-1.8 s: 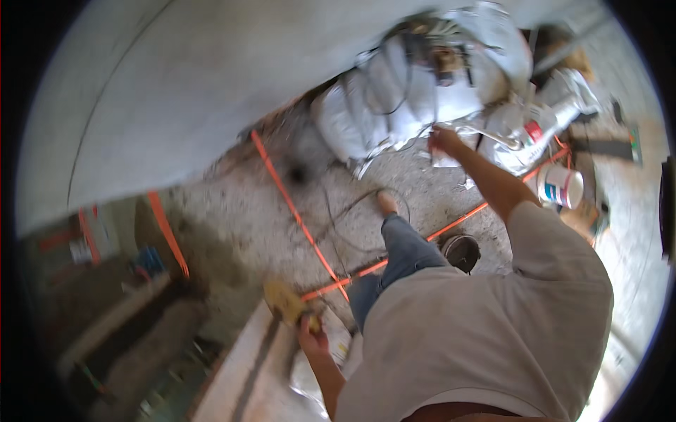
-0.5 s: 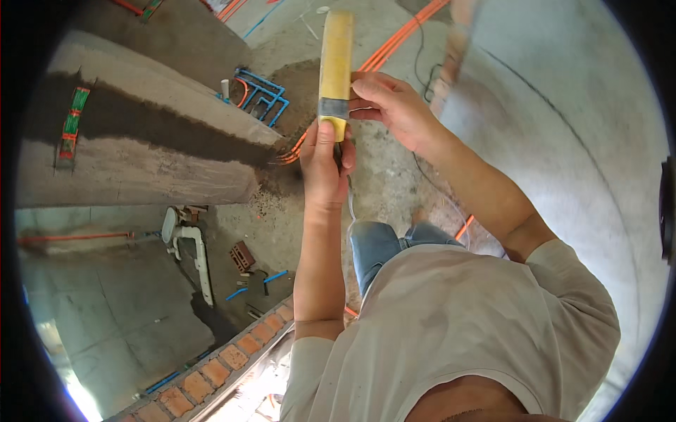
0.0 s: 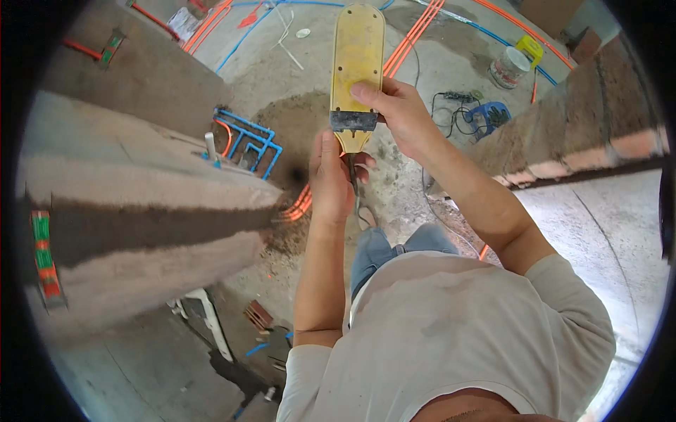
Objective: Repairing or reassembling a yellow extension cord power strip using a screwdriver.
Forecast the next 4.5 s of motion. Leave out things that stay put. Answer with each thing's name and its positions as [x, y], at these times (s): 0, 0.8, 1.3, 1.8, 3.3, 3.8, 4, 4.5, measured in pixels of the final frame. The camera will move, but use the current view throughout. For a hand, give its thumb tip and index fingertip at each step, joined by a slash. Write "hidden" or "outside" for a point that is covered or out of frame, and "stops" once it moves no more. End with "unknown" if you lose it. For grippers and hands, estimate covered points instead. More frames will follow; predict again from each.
yellow power strip with black cord: [357, 76] outside outside outside outside outside outside outside
left hand: [323, 133]/[349, 125] outside outside outside outside outside outside outside
right hand: [356, 91]/[347, 92] outside outside outside outside outside outside outside

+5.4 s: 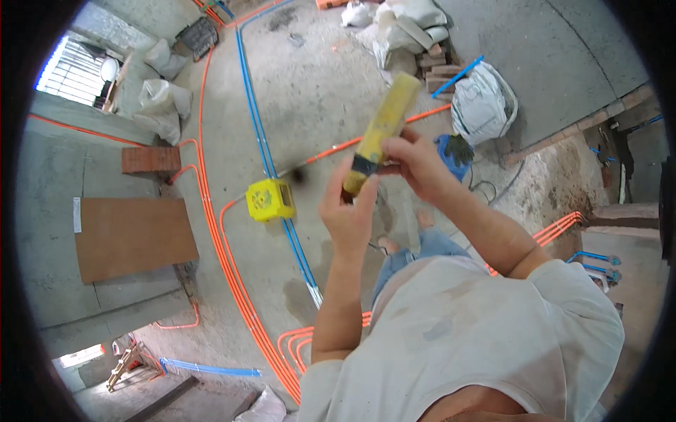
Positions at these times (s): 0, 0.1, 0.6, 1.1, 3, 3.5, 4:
yellow power strip with black cord: [383, 129] [387, 129] [357, 107] [358, 32] [396, 296] [356, 396] [400, 337]
left hand: [368, 179]/[351, 161] [355, 185]/[347, 173] [323, 170]/[313, 163] [342, 210]/[336, 211] unknown
right hand: [384, 142]/[375, 135] [381, 156]/[377, 138] [346, 143]/[350, 116] [366, 27]/[359, 31] [395, 302]/[397, 288] [360, 411]/[364, 402] [415, 341]/[412, 333]

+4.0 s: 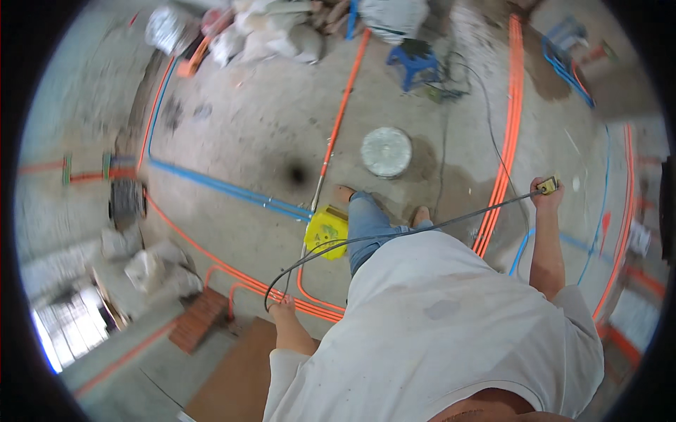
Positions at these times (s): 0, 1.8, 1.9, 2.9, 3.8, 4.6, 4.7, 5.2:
yellow power strip with black cord: [547, 187] [129, 54] [131, 50] [103, 71] [100, 89] stops
left hand: [264, 305]/[272, 300] [131, 181]/[127, 176] [131, 167]/[129, 163] [103, 79]/[108, 77] [106, 91]/[101, 98] stops
right hand: [557, 178]/[550, 174] [127, 58]/[130, 56] [127, 58]/[130, 56] [103, 69]/[105, 72] [102, 89]/[104, 87] stops

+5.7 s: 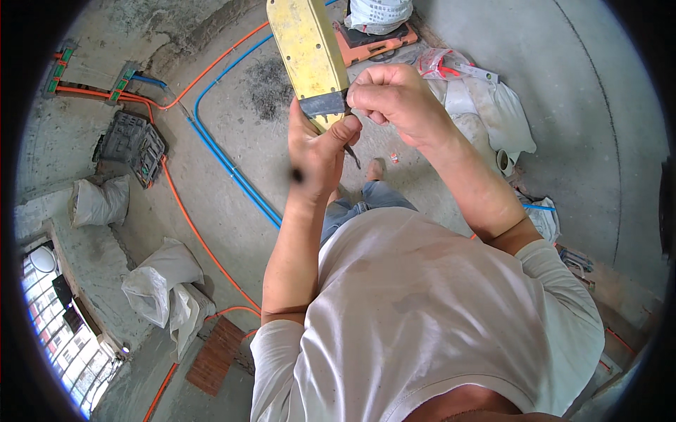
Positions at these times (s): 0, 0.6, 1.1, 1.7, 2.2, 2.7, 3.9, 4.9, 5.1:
yellow power strip with black cord: [311, 58] [321, 46] [326, 53] [291, 63] [297, 59] [302, 69] [292, 57] [300, 61] [300, 60]
left hand: [357, 117]/[327, 87] [339, 115]/[345, 86] [307, 105]/[366, 83] [281, 99]/[335, 97] [311, 106]/[315, 86] [292, 112]/[346, 116] [310, 103]/[310, 84] [308, 105]/[328, 96] [319, 109]/[313, 93]
right hand: [352, 99]/[358, 106] [356, 80]/[359, 91] [341, 44]/[320, 49] [329, 102]/[331, 103] [347, 106]/[351, 103] [339, 112]/[343, 117] [343, 103]/[355, 109] [341, 105]/[346, 102] [348, 106]/[354, 104]

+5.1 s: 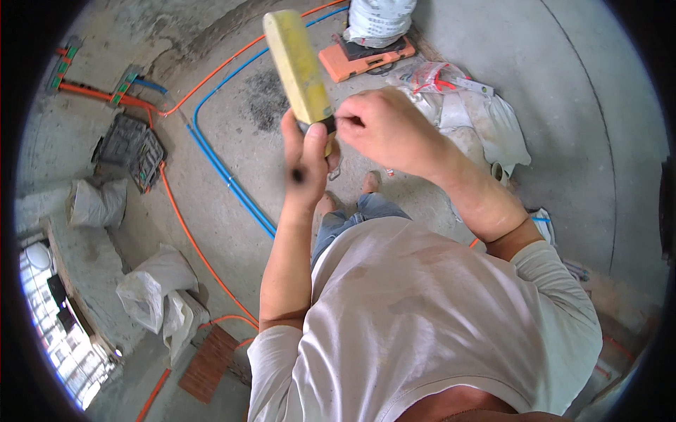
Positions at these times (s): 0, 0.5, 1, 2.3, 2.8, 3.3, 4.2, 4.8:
yellow power strip with black cord: [299, 76] [301, 83] [313, 89] [337, 89] [335, 92] [336, 100] stops
left hand: [316, 124]/[312, 108] [315, 133]/[306, 114] [325, 134]/[320, 117] [341, 133]/[340, 120] [324, 126]/[356, 138] [317, 126]/[357, 144] [313, 132]/[356, 142] [314, 131]/[353, 144]
right hand: [344, 122]/[350, 121] [342, 138]/[351, 135] [354, 139]/[358, 134] [368, 139]/[372, 140] [359, 134]/[360, 141] [357, 134]/[358, 142] [357, 135]/[360, 145] [355, 143]/[360, 135]

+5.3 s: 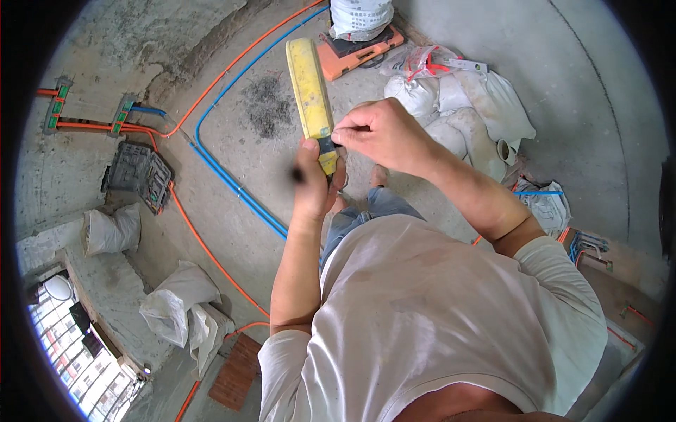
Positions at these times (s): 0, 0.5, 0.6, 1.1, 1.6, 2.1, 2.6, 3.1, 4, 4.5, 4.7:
left hand: [308, 138]/[334, 142] [312, 144]/[346, 150] [311, 137]/[347, 144] [311, 135]/[340, 146] [312, 134]/[334, 144] [312, 137]/[336, 144] [300, 131]/[344, 138] [299, 131]/[335, 138] [305, 139]/[337, 151] [296, 133]/[344, 142] [294, 135]/[338, 139]
right hand: [341, 137]/[343, 132] [341, 142]/[342, 143] [344, 133]/[341, 135] [345, 135]/[343, 128] [346, 134]/[347, 131] [343, 136]/[344, 130] [346, 123]/[345, 130] [338, 132]/[337, 117] [341, 136]/[343, 134] [343, 128]/[342, 132] [344, 125]/[346, 133]

